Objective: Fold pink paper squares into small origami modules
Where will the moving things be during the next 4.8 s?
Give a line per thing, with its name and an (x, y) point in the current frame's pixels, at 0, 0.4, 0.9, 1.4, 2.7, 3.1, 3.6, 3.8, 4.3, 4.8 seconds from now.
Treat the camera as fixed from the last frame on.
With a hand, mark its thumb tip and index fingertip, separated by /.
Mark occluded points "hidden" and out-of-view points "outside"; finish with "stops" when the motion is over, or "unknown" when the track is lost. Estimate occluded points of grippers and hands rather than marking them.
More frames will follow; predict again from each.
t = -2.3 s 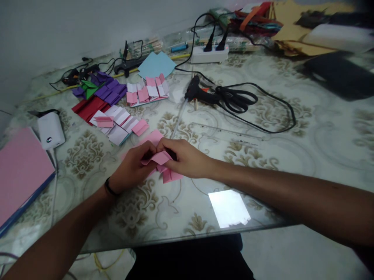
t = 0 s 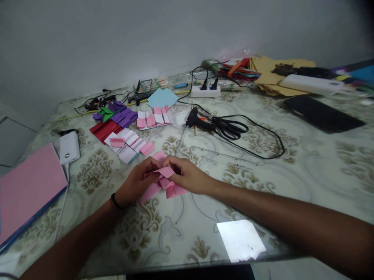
folded pink origami paper: (167, 177) (167, 177) (163, 174) (160, 172) stops
left hand: (161, 173)/(161, 172) (161, 172)/(161, 173) (162, 174)/(161, 171) (159, 169)/(158, 167) (157, 171)/(160, 171) (157, 175)/(159, 170) (156, 167)/(160, 171) (158, 167)/(159, 176) (163, 175)/(163, 177) (156, 172)/(163, 172)
right hand: (165, 176)/(166, 174) (164, 175)/(166, 173) (163, 170)/(166, 172) (161, 172)/(162, 169) (163, 174)/(163, 171) (166, 173)/(163, 170) (162, 171)/(172, 175) (162, 169)/(171, 174) (163, 172)/(163, 169) (166, 175)/(164, 171)

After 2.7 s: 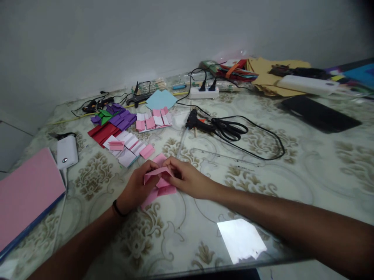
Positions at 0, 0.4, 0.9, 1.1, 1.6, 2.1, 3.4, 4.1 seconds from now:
folded pink origami paper: (161, 177) (162, 178) (161, 181) (163, 180) (163, 179) (161, 179) (172, 176) (170, 182)
left hand: (158, 175)/(161, 174) (157, 179)/(160, 174) (156, 171)/(161, 175) (159, 171)/(160, 180) (164, 179)/(164, 181) (157, 176)/(164, 176) (164, 185)/(174, 166) (165, 174)/(166, 176)
right hand: (164, 177)/(164, 174) (167, 176)/(164, 174) (163, 175)/(173, 179) (163, 173)/(173, 178) (164, 176)/(164, 173) (167, 179)/(165, 175) (167, 174)/(169, 173) (169, 178)/(167, 175)

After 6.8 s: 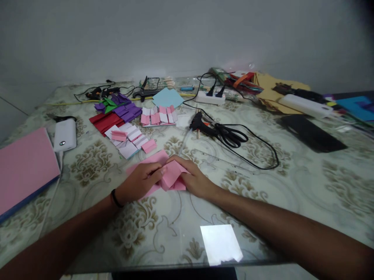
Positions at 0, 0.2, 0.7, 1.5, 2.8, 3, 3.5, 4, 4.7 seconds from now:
folded pink origami paper: (172, 174) (173, 175) (174, 175) (170, 180) (165, 176) (161, 172) (163, 172) stops
left hand: (166, 168)/(156, 181) (166, 169)/(156, 181) (167, 170)/(158, 181) (165, 171)/(158, 181) (158, 173)/(163, 171) (156, 169)/(163, 166) (155, 169)/(163, 168) (155, 173)/(162, 164) (156, 175)/(163, 165)
right hand: (177, 174)/(166, 172) (180, 177)/(166, 172) (179, 173)/(165, 171) (169, 179)/(167, 174) (168, 176)/(167, 172) (168, 175)/(164, 169) (168, 168)/(165, 169) (167, 175)/(166, 174) (166, 174)/(166, 173)

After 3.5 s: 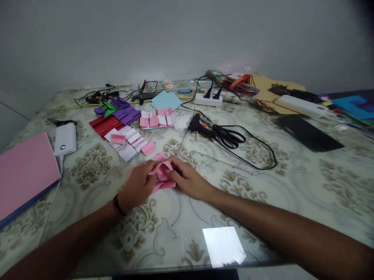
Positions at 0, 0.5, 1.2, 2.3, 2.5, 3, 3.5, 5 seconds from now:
folded pink origami paper: (162, 174) (164, 175) (165, 175) (170, 175) (171, 175) (171, 175) (169, 174) (161, 167)
left hand: (154, 172)/(162, 170) (155, 176)/(161, 167) (156, 177)/(162, 167) (159, 180)/(166, 169) (158, 183)/(168, 172) (164, 171)/(160, 176) (161, 166)/(157, 180) (153, 158)/(152, 167)
right hand: (167, 170)/(164, 171) (166, 178)/(165, 176) (165, 176)/(165, 175) (166, 174)/(167, 175) (169, 174)/(167, 174) (166, 178)/(168, 176) (172, 173)/(169, 177) (166, 165)/(170, 176)

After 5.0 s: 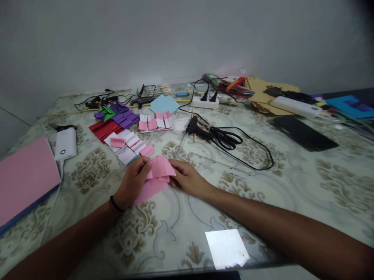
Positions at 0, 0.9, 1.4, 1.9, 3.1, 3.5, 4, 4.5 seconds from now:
folded pink origami paper: (160, 170) (157, 174) (159, 173) (161, 182) (159, 174) (155, 173) stops
left hand: (152, 161)/(151, 169) (151, 163)/(147, 175) (153, 163)/(152, 173) (159, 169)/(156, 179) (152, 162)/(152, 172) (149, 159)/(153, 166) (157, 167)/(155, 165) (153, 166)/(150, 156)
right hand: (164, 167)/(168, 179) (162, 170)/(168, 178) (161, 170)/(169, 176) (164, 168)/(172, 178) (164, 166)/(168, 177) (164, 168)/(168, 184) (162, 170)/(168, 180) (169, 176)/(158, 158)

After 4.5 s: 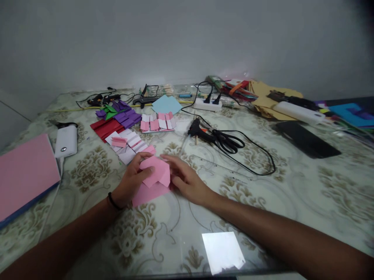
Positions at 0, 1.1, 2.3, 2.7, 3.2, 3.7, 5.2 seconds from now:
folded pink origami paper: (155, 171) (156, 172) (157, 172) (155, 170) (156, 167) (160, 174) (159, 179)
left hand: (154, 168)/(152, 156) (155, 170)/(154, 163) (158, 171)/(157, 169) (158, 171)/(153, 156) (161, 172)/(157, 164) (161, 178)/(161, 168) (160, 169)/(161, 172)
right hand: (170, 178)/(159, 159) (167, 179)/(162, 174) (164, 171)/(162, 166) (163, 171)/(169, 184) (163, 173)/(165, 177) (164, 170)/(165, 172) (163, 176)/(164, 176)

